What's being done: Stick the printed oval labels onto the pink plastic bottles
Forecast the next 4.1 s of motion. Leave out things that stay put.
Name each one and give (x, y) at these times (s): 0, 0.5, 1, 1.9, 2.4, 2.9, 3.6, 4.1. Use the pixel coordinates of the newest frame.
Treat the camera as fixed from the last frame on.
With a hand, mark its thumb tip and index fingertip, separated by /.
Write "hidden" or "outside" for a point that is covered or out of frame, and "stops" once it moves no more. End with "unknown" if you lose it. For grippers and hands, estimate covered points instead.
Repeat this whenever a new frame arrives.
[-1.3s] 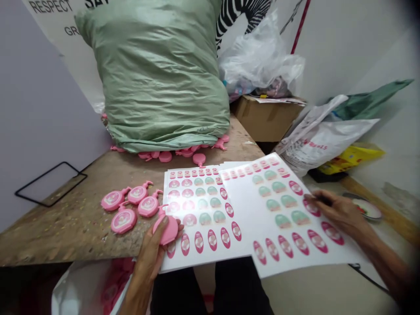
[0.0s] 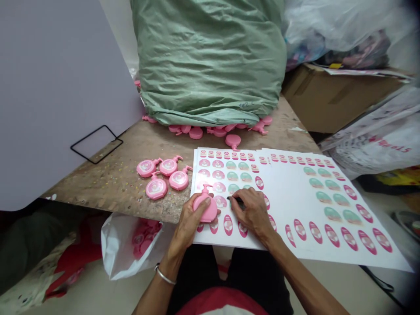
pink plastic pump bottle: (205, 208) (206, 208) (202, 208) (214, 216) stops
small black blade tool: (234, 199) (235, 201) (248, 200) (238, 209) stops
left hand: (212, 197)/(211, 196) (211, 197)/(212, 196) (206, 195)/(208, 195) (198, 192)/(216, 193) (196, 191)/(215, 191) (200, 189)/(217, 192) (197, 191)/(217, 192) (194, 192)/(215, 193)
right hand: (232, 198)/(233, 201) (231, 198)/(233, 203) (235, 198)/(242, 198) (226, 208)/(221, 203) (227, 207)/(222, 202) (228, 206)/(223, 201) (228, 209)/(224, 203) (227, 210)/(223, 203)

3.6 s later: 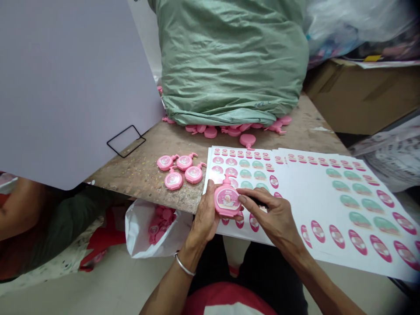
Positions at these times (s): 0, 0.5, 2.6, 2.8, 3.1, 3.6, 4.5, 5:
pink plastic pump bottle: (228, 200) (226, 201) (177, 186) stops
pink plastic pump bottle: (247, 140) (247, 140) (252, 133) (249, 131) (216, 213) (197, 197) (201, 198) (202, 197)
small black blade tool: (253, 199) (250, 200) hidden (267, 131) (236, 185) (227, 189) (228, 193) (235, 191)
right hand: (239, 197)/(236, 193) (238, 199)/(235, 192) (253, 138)/(255, 141) (259, 133)/(264, 139) (229, 189)/(241, 198) (226, 188)/(228, 190) (222, 192)/(226, 194) (223, 190)/(219, 186)

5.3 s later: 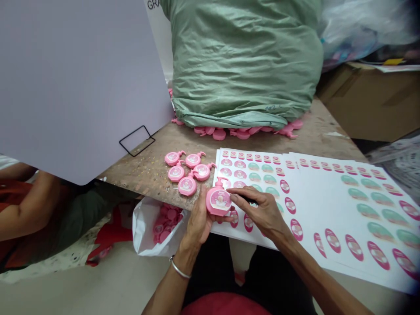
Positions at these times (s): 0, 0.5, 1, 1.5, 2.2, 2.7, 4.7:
pink plastic pump bottle: (219, 201) (218, 201) (218, 200) (218, 199) (218, 201) (218, 201) (197, 181)
left hand: (207, 185)/(222, 186) (207, 184)/(222, 185) (206, 183)/(222, 184) (205, 183)/(222, 184) (202, 184)/(222, 185) (204, 185)/(221, 184) (213, 190)/(215, 180)
right hand: (231, 197)/(226, 191) (229, 196)/(226, 190) (229, 195)/(226, 189) (229, 195)/(226, 190) (228, 196)/(225, 191) (229, 195)/(226, 192) (218, 136)/(221, 132)

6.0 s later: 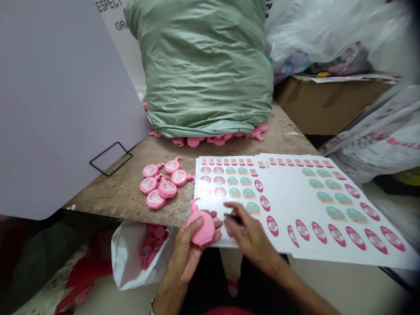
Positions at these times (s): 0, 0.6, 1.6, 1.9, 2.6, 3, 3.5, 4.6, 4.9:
pink plastic pump bottle: (200, 227) (209, 194) (208, 194) (214, 201) (214, 203) (214, 203) (211, 201) (181, 195) (180, 194)
pink plastic pump bottle: hidden hidden hidden (254, 136) (254, 136) (254, 136) (254, 136) (262, 129) (258, 187)
small black blade tool: (234, 219) (234, 188) (249, 183) (235, 197) (235, 201) (235, 200) (239, 189) (265, 137) (272, 178)
left hand: (204, 217)/(205, 212) (213, 185)/(212, 184) (200, 181)/(211, 184) (200, 186)/(214, 185) (199, 187)/(213, 183) (198, 187)/(213, 184) (214, 192)/(213, 188) (183, 187)/(177, 180) (248, 207)/(244, 190)
right hand: (226, 216)/(224, 205) (232, 186)/(233, 190) (235, 182)/(235, 180) (224, 196)/(220, 191) (225, 200)/(221, 195) (225, 200)/(221, 194) (227, 191)/(230, 181) (265, 138)/(266, 140) (263, 181)/(269, 192)

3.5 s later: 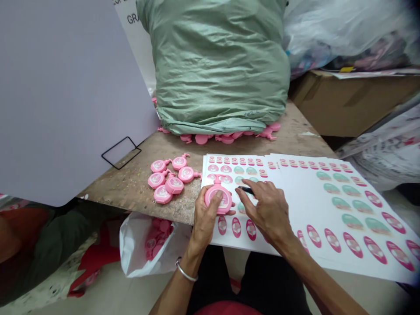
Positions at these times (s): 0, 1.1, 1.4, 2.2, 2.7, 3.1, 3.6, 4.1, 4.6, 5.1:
pink plastic pump bottle: (218, 199) (187, 191) stops
pink plastic pump bottle: (267, 133) (274, 129) (269, 194) (226, 204) (208, 209) (213, 218) (209, 213) (220, 212) stops
small black blade tool: (247, 190) (277, 136) (285, 180) (224, 187) (225, 187) (224, 183) (234, 174) (244, 204) (242, 202) (241, 201)
left hand: (222, 191)/(220, 187) (190, 184)/(184, 177) (258, 208)/(253, 191) unknown
right hand: (235, 191)/(239, 180) (277, 137)/(278, 140) (275, 183)/(281, 194) (223, 186)/(224, 188) (220, 187)/(224, 188) (218, 185)/(223, 185) (220, 163)/(227, 173) (230, 204)/(224, 201) stops

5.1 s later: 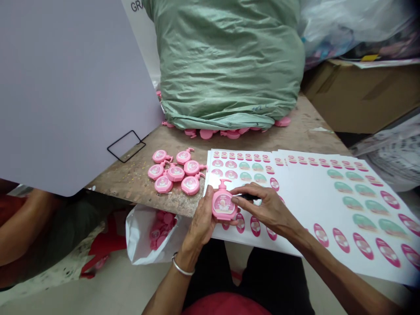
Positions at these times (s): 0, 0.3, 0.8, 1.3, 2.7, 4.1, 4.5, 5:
pink plastic pump bottle: (224, 205) (224, 205) (224, 205) (223, 201) (190, 185) stops
pink plastic pump bottle: hidden hidden hidden hidden hidden (219, 214) (222, 180) (223, 178)
small black blade tool: (247, 197) (247, 196) (247, 196) (251, 186) hidden (254, 176) (245, 172) (244, 173)
left hand: (212, 185)/(228, 188) (211, 185)/(228, 188) (222, 190)/(230, 189) (221, 191)/(222, 188) (224, 188)/(230, 193) (227, 206)/(224, 207) (227, 170)/(225, 171) (229, 169)/(226, 171)
right hand: (233, 197)/(229, 195) (233, 197)/(229, 196) (232, 196)/(230, 195) (233, 191)/(242, 173) unknown

